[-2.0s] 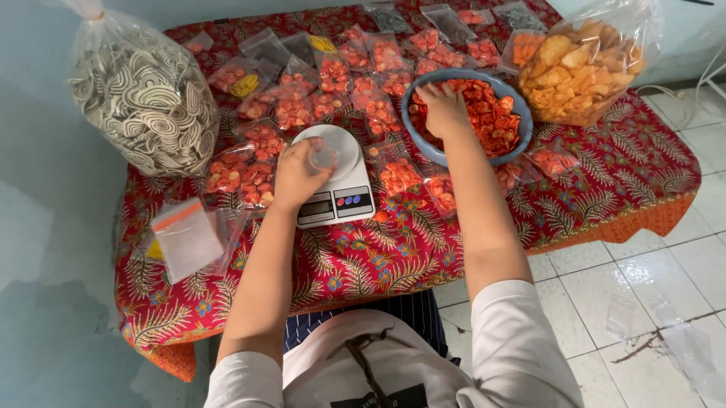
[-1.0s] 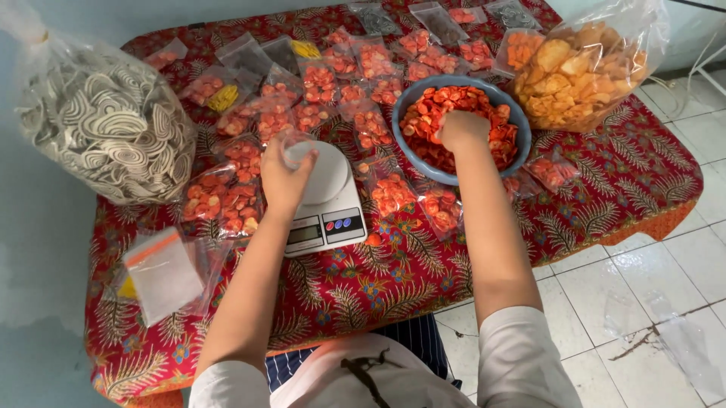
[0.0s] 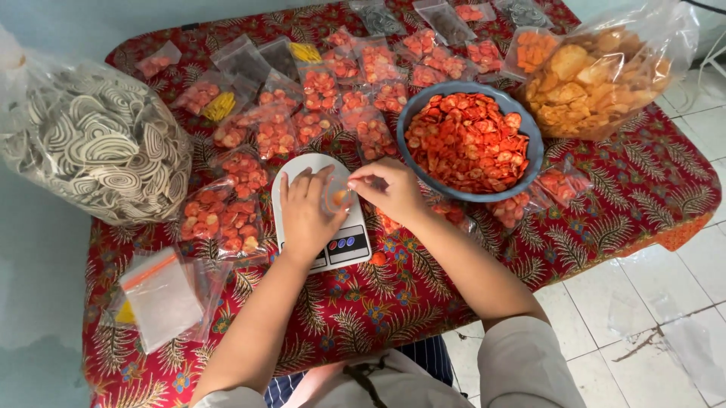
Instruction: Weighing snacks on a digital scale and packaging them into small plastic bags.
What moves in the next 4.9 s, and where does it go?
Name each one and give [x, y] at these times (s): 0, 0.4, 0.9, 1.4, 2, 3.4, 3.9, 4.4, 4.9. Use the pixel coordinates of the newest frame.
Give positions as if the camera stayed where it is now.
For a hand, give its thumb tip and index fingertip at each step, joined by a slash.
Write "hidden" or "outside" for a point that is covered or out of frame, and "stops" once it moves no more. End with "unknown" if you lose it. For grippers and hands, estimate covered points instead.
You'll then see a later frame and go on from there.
small clear plastic bag: [338, 193] [332, 191] [316, 185] [317, 186] [315, 183] [318, 183] [322, 186] stops
red snack chip: [353, 184] [326, 200] [312, 193] [312, 195] [309, 195] hidden hidden hidden hidden
left hand: [350, 206]/[331, 171] [344, 198]/[325, 165] [327, 186]/[307, 154] [329, 191]/[310, 160] [327, 190]/[306, 164] [328, 193]/[309, 166] [327, 197]/[312, 166] stops
right hand: [349, 182]/[350, 177] [359, 175]/[356, 168] [348, 185]/[345, 167] [354, 174]/[353, 159] [354, 165]/[352, 149] [358, 173]/[354, 161] [356, 173]/[349, 163] [461, 121]/[460, 108] [433, 152]/[435, 134]

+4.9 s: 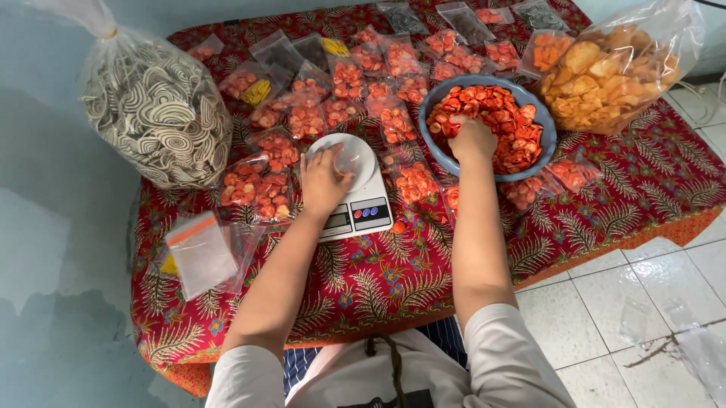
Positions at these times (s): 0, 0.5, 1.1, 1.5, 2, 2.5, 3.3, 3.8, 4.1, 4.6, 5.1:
small clear plastic bag: [347, 165] [347, 166] [348, 162] [351, 164] [353, 164] [355, 161] [355, 162] [350, 165] [350, 166] [355, 163] [340, 153]
red snack chip: hidden [461, 129] [381, 142] [355, 159] [346, 177] [346, 177] [346, 177] hidden hidden hidden hidden
red snack chip: hidden hidden hidden hidden hidden hidden [415, 115] [346, 167] [349, 159] hidden hidden
left hand: [351, 175]/[341, 145] [352, 175]/[340, 146] [363, 176]/[338, 141] [363, 179]/[344, 139] [367, 181]/[347, 140] [368, 180]/[347, 141] [367, 178]/[345, 142] [362, 175]/[343, 138] [362, 175]/[341, 138] [358, 173]/[350, 133] [336, 159]/[335, 140]
right hand: [450, 140]/[453, 123] [454, 143]/[454, 136] [376, 148]/[376, 136] [353, 169]/[351, 155] [359, 162]/[357, 151] [465, 119]/[466, 107] [418, 115]/[419, 108] [356, 161]/[350, 154] [357, 158]/[359, 154] [356, 152]/[359, 146] [363, 149]/[363, 129]

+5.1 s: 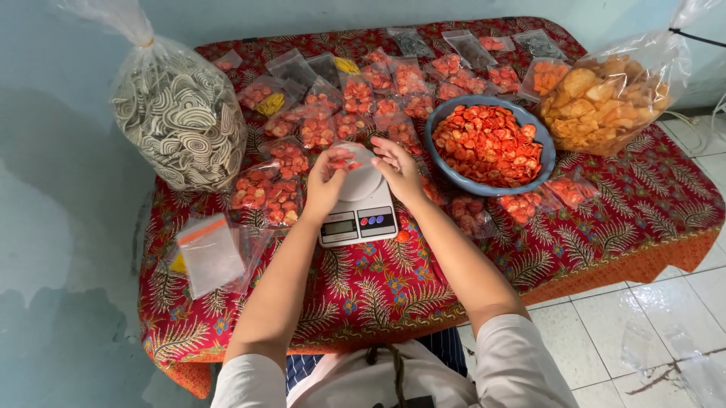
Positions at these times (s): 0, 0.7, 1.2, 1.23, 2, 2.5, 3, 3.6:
small clear plastic bag: [349, 162] [357, 161] [364, 166] [365, 165] [365, 164] [365, 167] [367, 167] [364, 175]
left hand: [346, 168]/[346, 150] [355, 167]/[347, 154] [367, 173]/[363, 164] [365, 172]/[361, 166] [354, 170]/[356, 160] [369, 175]/[362, 157] [359, 173]/[365, 161] [368, 186]/[362, 163]
right hand: [372, 159]/[373, 141] [369, 160]/[371, 155] [364, 166]/[370, 157] [365, 164]/[370, 156] [366, 169]/[373, 157] [368, 174]/[368, 159] [370, 167]/[369, 157] [374, 163]/[371, 156]

